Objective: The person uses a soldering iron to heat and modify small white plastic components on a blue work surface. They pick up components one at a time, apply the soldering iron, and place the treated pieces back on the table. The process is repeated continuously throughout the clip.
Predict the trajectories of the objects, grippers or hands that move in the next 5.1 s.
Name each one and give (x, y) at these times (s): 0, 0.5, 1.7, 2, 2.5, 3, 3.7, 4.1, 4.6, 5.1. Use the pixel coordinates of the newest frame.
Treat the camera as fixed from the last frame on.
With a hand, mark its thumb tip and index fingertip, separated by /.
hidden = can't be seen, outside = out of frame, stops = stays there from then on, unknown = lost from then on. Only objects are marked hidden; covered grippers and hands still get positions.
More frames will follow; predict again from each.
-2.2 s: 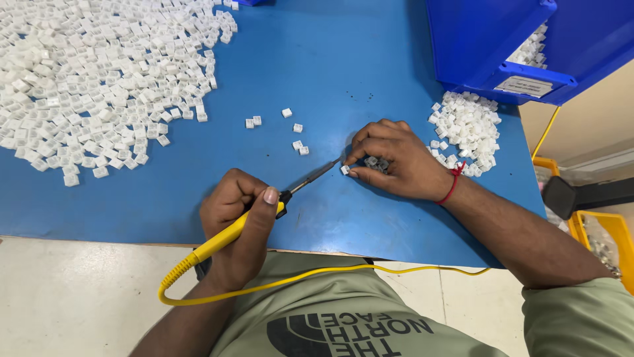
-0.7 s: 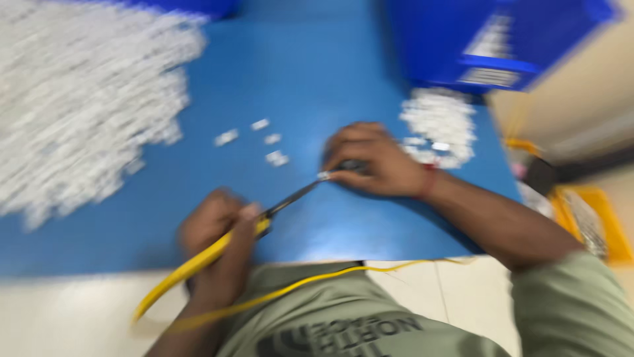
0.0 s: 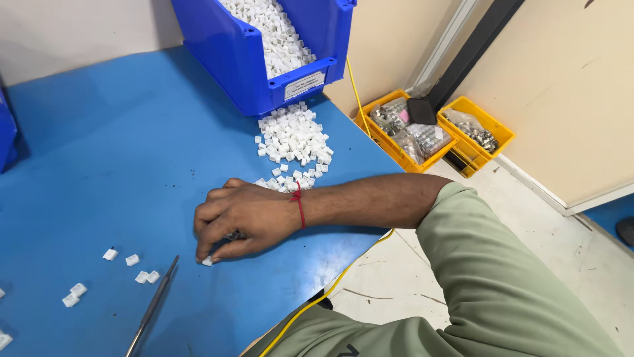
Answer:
yellow soldering iron: (137, 339) (142, 315) (135, 315) (138, 314) (137, 315) (147, 312) stops
small white plastic component: (208, 261) (236, 225) (226, 225) stops
left hand: (157, 278)/(164, 288) (122, 303)/(129, 313) (119, 301)/(120, 319) (120, 301)/(125, 313) (119, 302)/(121, 317) (133, 295)/(134, 314) stops
right hand: (220, 266)/(208, 264) (244, 235)/(234, 220) (235, 232)/(230, 223) (237, 231)/(233, 221) (238, 226)/(225, 222) (235, 229)/(230, 224) (236, 227)/(231, 221) (235, 230)/(230, 221) (232, 230)/(232, 221) (235, 229)/(223, 221)

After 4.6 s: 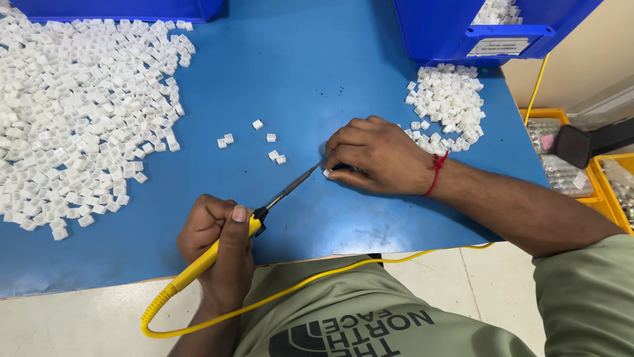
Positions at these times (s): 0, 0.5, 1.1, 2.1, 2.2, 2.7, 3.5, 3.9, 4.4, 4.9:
yellow soldering iron: (248, 227) (247, 228) (241, 226) (233, 226) (233, 225) (236, 226) (242, 224) (243, 224) (245, 224) (252, 229)
small white plastic component: (327, 173) (328, 173) (329, 171) (212, 43) hidden hidden hidden hidden hidden hidden
left hand: (240, 210)/(235, 225) (239, 211)/(236, 225) (229, 211)/(228, 222) (215, 210)/(220, 220) (216, 210)/(220, 221) (220, 211)/(223, 222) (231, 210)/(230, 219) (232, 209)/(232, 218) (236, 210)/(235, 218) (245, 212)/(243, 227)
right hand: (332, 179)/(334, 171) (336, 179)/(326, 167) (336, 181)/(334, 172) (338, 185)/(322, 137) (338, 179)/(329, 143) (341, 173)/(340, 156) (335, 175)/(325, 168) (335, 171)/(325, 157) (336, 174)/(328, 168) (337, 174)/(329, 165)

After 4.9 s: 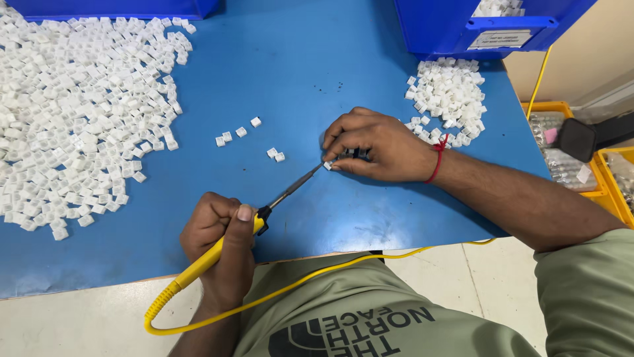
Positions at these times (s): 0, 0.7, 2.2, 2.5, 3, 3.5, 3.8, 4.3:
yellow soldering iron: (251, 226) (244, 225) (239, 226) (235, 225) (234, 226) (248, 231) (249, 231) (254, 232)
left hand: (244, 209)/(242, 224) (238, 209)/(235, 221) (226, 213)/(225, 221) (220, 213)/(222, 221) (221, 214)/(221, 221) (243, 212)/(240, 227) (247, 211)/(243, 226) (253, 210)/(247, 227)

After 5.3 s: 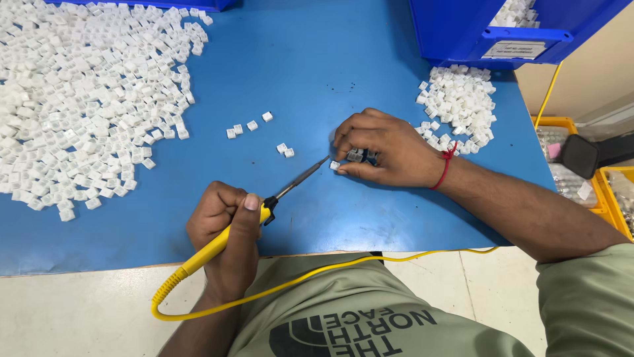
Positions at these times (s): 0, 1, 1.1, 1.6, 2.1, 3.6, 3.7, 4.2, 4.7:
yellow soldering iron: (257, 216) (257, 216) (257, 215) (258, 215) (255, 217) (246, 214) (246, 214) (240, 213) (234, 210)
left hand: (251, 198)/(250, 211) (252, 199)/(251, 211) (253, 199)/(252, 210) (253, 198)/(252, 211) (253, 199)/(250, 213) (239, 197)/(239, 207) (239, 196)/(240, 207) (229, 197)/(230, 204) (217, 194)/(221, 201)

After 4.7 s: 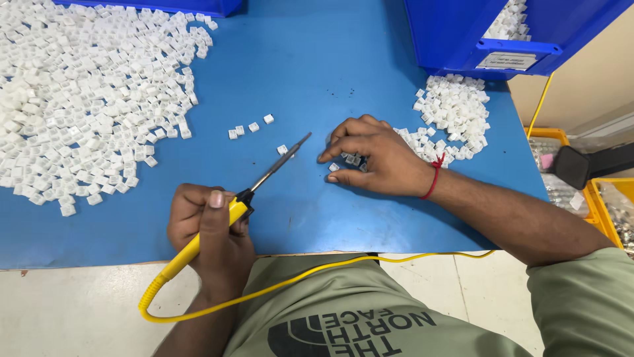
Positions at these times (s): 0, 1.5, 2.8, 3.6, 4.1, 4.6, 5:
yellow soldering iron: (233, 212) (240, 210) (239, 212) (243, 212) (246, 212) (245, 214) (232, 209)
left hand: (216, 195)/(220, 203) (223, 194)/(227, 203) (224, 196)/(228, 203) (231, 197)/(232, 204) (234, 198)/(235, 203) (231, 198)/(231, 201) (215, 194)/(207, 176)
right hand: (332, 185)/(324, 164) (332, 200)/(312, 149) (335, 193)/(316, 144) (336, 179)/(322, 135) (337, 180)/(324, 149) (335, 180)/(321, 157) (333, 180)/(319, 160)

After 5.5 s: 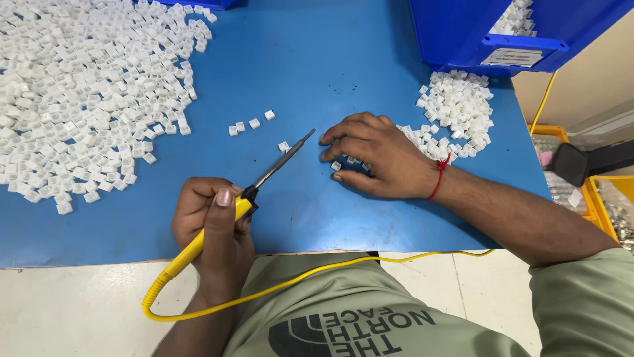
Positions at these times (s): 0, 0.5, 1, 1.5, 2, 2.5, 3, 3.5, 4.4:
yellow soldering iron: (237, 209) (238, 207) (240, 210) (247, 217) (251, 223) (252, 222) (252, 217) (241, 220) (239, 216)
left hand: (223, 193)/(231, 195) (225, 188)/(234, 193) (228, 192)/(231, 201) (236, 199)/(236, 211) (243, 206)/(242, 217) (247, 206)/(243, 219) (245, 201)/(243, 212) (239, 201)/(240, 211) (237, 197)/(237, 211)
right hand: (340, 178)/(327, 161) (340, 174)/(335, 164) (343, 173)/(338, 164) (343, 173)/(341, 164) (344, 172)/(342, 163) (344, 173)/(342, 163) (344, 171)/(339, 161) (336, 171)/(328, 159) (335, 171)/(329, 159)

